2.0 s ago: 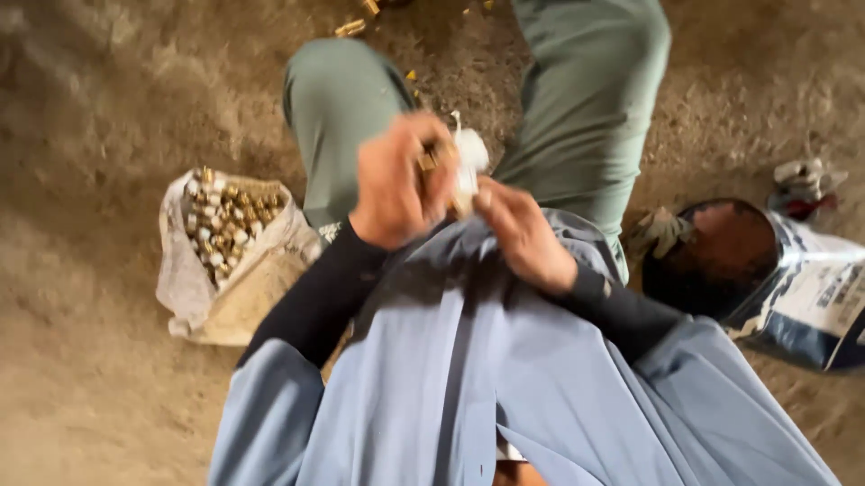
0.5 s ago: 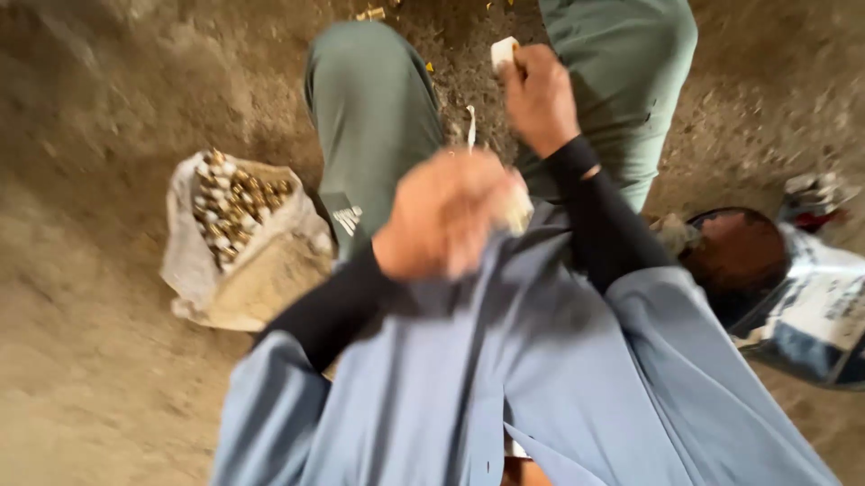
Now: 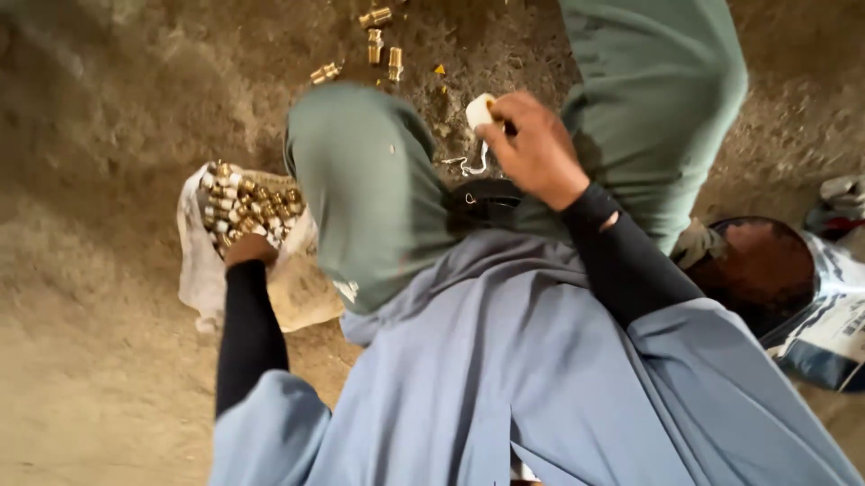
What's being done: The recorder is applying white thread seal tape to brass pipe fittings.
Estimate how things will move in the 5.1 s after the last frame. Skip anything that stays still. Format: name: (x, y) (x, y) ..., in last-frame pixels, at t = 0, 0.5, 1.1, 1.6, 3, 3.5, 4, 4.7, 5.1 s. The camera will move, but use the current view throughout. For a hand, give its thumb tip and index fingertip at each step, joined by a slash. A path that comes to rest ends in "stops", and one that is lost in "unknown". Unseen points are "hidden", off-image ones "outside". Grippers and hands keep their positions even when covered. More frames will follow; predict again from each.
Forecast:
white thread seal tape roll: (481, 113) (467, 106) (462, 117) (497, 137) (531, 215) (551, 237) (519, 176) (497, 105) (489, 104)
brass pipe fitting: (324, 74) (290, 14) (277, 96) hidden (480, 392) (442, 392) (456, 400) hidden hidden
left hand: (273, 224)/(258, 213) (367, 83)/(360, 69) (329, 107)/(321, 101) (362, 188)/(361, 151) (524, 233)/(505, 218) (499, 210)/(478, 198) (508, 246)/(513, 216) (268, 223)/(253, 227) (394, 47)/(374, 6)
right hand: (483, 126)/(494, 114) (467, 122)/(475, 109) (465, 131)/(471, 119) (493, 171)/(486, 149) (564, 218)/(542, 215) (549, 241)/(520, 210) (525, 195)/(519, 185) (498, 119)/(508, 108) (490, 118)/(496, 104)

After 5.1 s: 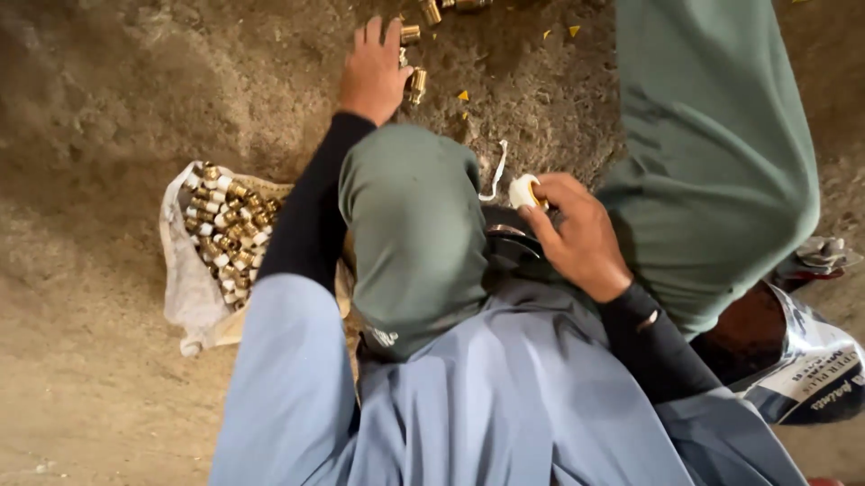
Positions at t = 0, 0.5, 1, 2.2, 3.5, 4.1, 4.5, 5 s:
white thread seal tape roll: (526, 193) (529, 185) (574, 280) (549, 370) (566, 191) (525, 191) (529, 181) (557, 238)
brass pipe fitting: (407, 34) (333, 42) (587, 379) (548, 381) (366, 235) hidden hidden hidden
brass pipe fitting: (403, 58) (403, 58) (403, 58) (403, 58) (403, 58) (403, 58) (375, 68) (536, 369)
left hand: (410, 71)/(393, 24) (335, 54)/(332, 37) (574, 371)/(586, 313) (549, 358)/(539, 342) (390, 241)/(370, 229) (369, 108)/(347, 66) (373, 70)/(370, 63) (526, 337)/(543, 286)
right hand: (526, 209)/(532, 193) (535, 197)/(524, 195) (565, 318)/(566, 301) (574, 378)/(552, 357) (566, 206)/(579, 193) (527, 207)/(534, 188) (533, 196)/(533, 184) (551, 266)/(552, 247)

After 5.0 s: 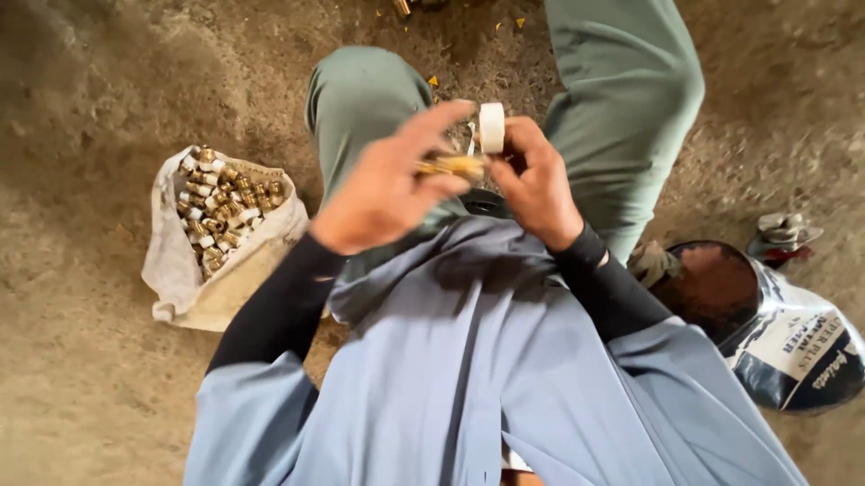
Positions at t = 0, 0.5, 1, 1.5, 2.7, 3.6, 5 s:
white thread seal tape roll: (491, 128) (571, 205) (507, 187) (517, 220) (509, 157) (486, 91) (521, 158)
brass pipe fitting: (453, 166) (525, 205) (510, 207) (495, 183) (495, 221) hidden hidden
brass pipe fitting: (390, 75) (390, 75) (390, 75) (390, 75) (390, 75) (390, 75) (517, 204)
left hand: (454, 174)/(459, 106) (518, 208)/(517, 168) (515, 217)/(498, 179) (494, 166)/(487, 158) (499, 214)/(489, 177) (268, 183)/(251, 184) (525, 223)/(532, 167)
right hand: (489, 159)/(487, 139) (588, 212)/(554, 194) (511, 202)/(503, 194) (524, 229)/(507, 209) (512, 186)/(512, 169) (487, 105)/(498, 93) (516, 192)/(517, 177)

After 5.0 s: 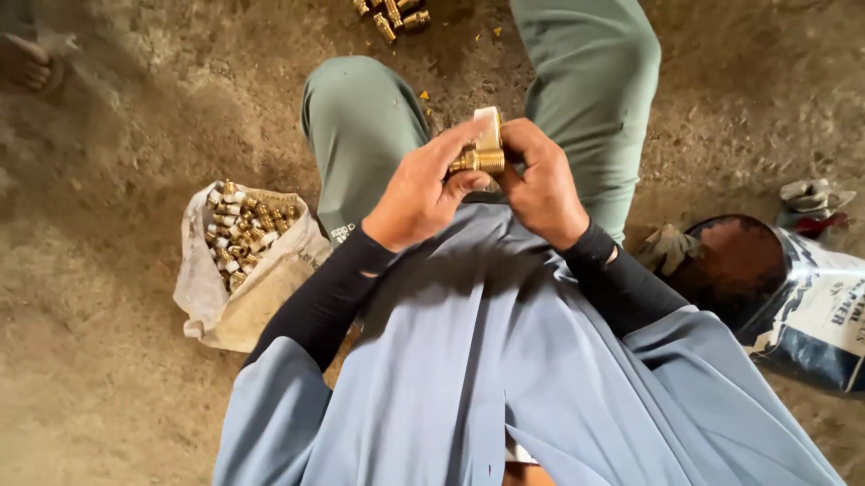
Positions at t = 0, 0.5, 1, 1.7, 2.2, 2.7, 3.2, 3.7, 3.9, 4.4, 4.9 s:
white thread seal tape roll: (488, 128) (518, 116) (479, 174) (465, 181) (464, 138) (469, 131) (450, 123) (511, 92) (484, 75) (455, 41) (452, 25)
brass pipe fitting: (477, 161) (481, 197) (455, 165) (445, 158) (451, 168) (360, 146) hidden hidden hidden hidden hidden
bunch of brass fittings: (392, 14) (392, 14) (392, 14) (392, 14) (392, 14) (392, 14) (392, 14) (392, 14) (392, 14) (352, 27) (342, 52)
left hand: (488, 178)/(484, 121) (497, 209)/(491, 175) (464, 158)/(453, 144) (452, 154)/(439, 146) (460, 176)/(444, 141) (360, 166)/(331, 134) (277, 270)/(276, 286) (275, 244)/(272, 249) (299, 191)/(292, 192) (345, 12)/(324, 15) unknown
right hand: (489, 163)/(486, 147) (540, 122)/(503, 111) (492, 174)/(469, 185) (484, 182)/(468, 183) (472, 171)/(468, 156) (471, 139)/(473, 130) (448, 128)/(449, 126) (529, 118)/(524, 95) (485, 90)/(487, 67) (459, 40)/(459, 42) (455, 28)/(452, 35)

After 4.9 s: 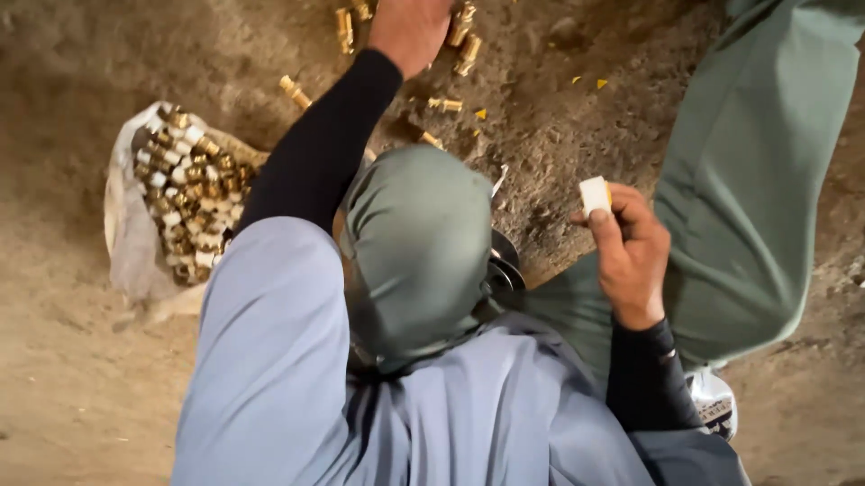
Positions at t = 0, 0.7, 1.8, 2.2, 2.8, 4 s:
white thread seal tape roll: (595, 197) (588, 202) (591, 209) (545, 307) (583, 405) (552, 427)
brass pipe fitting: hidden hidden (309, 136) (330, 350) (555, 480) (562, 460)
bunch of brass fittings: (401, 83) (380, 77) (356, 112) stops
right hand: (597, 211)/(587, 204) (594, 209)/(590, 200) (592, 223)/(581, 217) (567, 315)/(547, 301) (563, 416)/(571, 411) (573, 443)/(560, 423)

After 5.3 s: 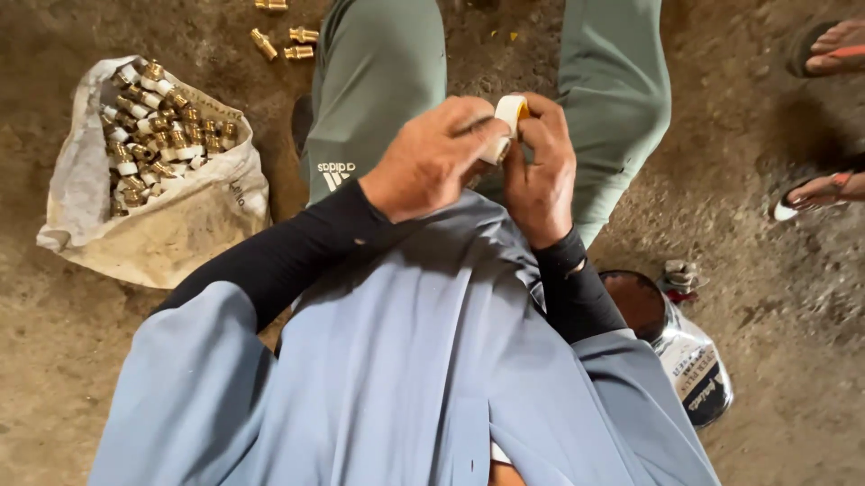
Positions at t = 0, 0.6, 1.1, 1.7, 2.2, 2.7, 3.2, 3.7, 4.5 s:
white thread seal tape roll: (511, 115) (504, 105) (473, 102) (482, 84) (592, 162) (529, 144) (536, 187) (507, 147) (479, 113)
brass pipe fitting: (264, 45) (264, 45) (301, 48) (390, 57) (516, 151) (506, 185) (491, 149) (493, 174) (247, 61)
left hand: (488, 167)/(508, 132) (191, 165)/(182, 161) (279, 64)/(271, 47) (395, 66)/(399, 25) (524, 177)/(531, 132) (515, 178)/(517, 153) (503, 155)/(502, 137) (508, 175)/(503, 151) (241, 79)/(236, 61)
right hand: (515, 129)/(515, 122) (502, 110)/(502, 109) (474, 105)/(476, 104) (475, 111)/(473, 91) (606, 175)/(576, 150) (542, 174)/(510, 169) (537, 196)/(515, 193) (521, 172)/(500, 164) (478, 120)/(481, 114)

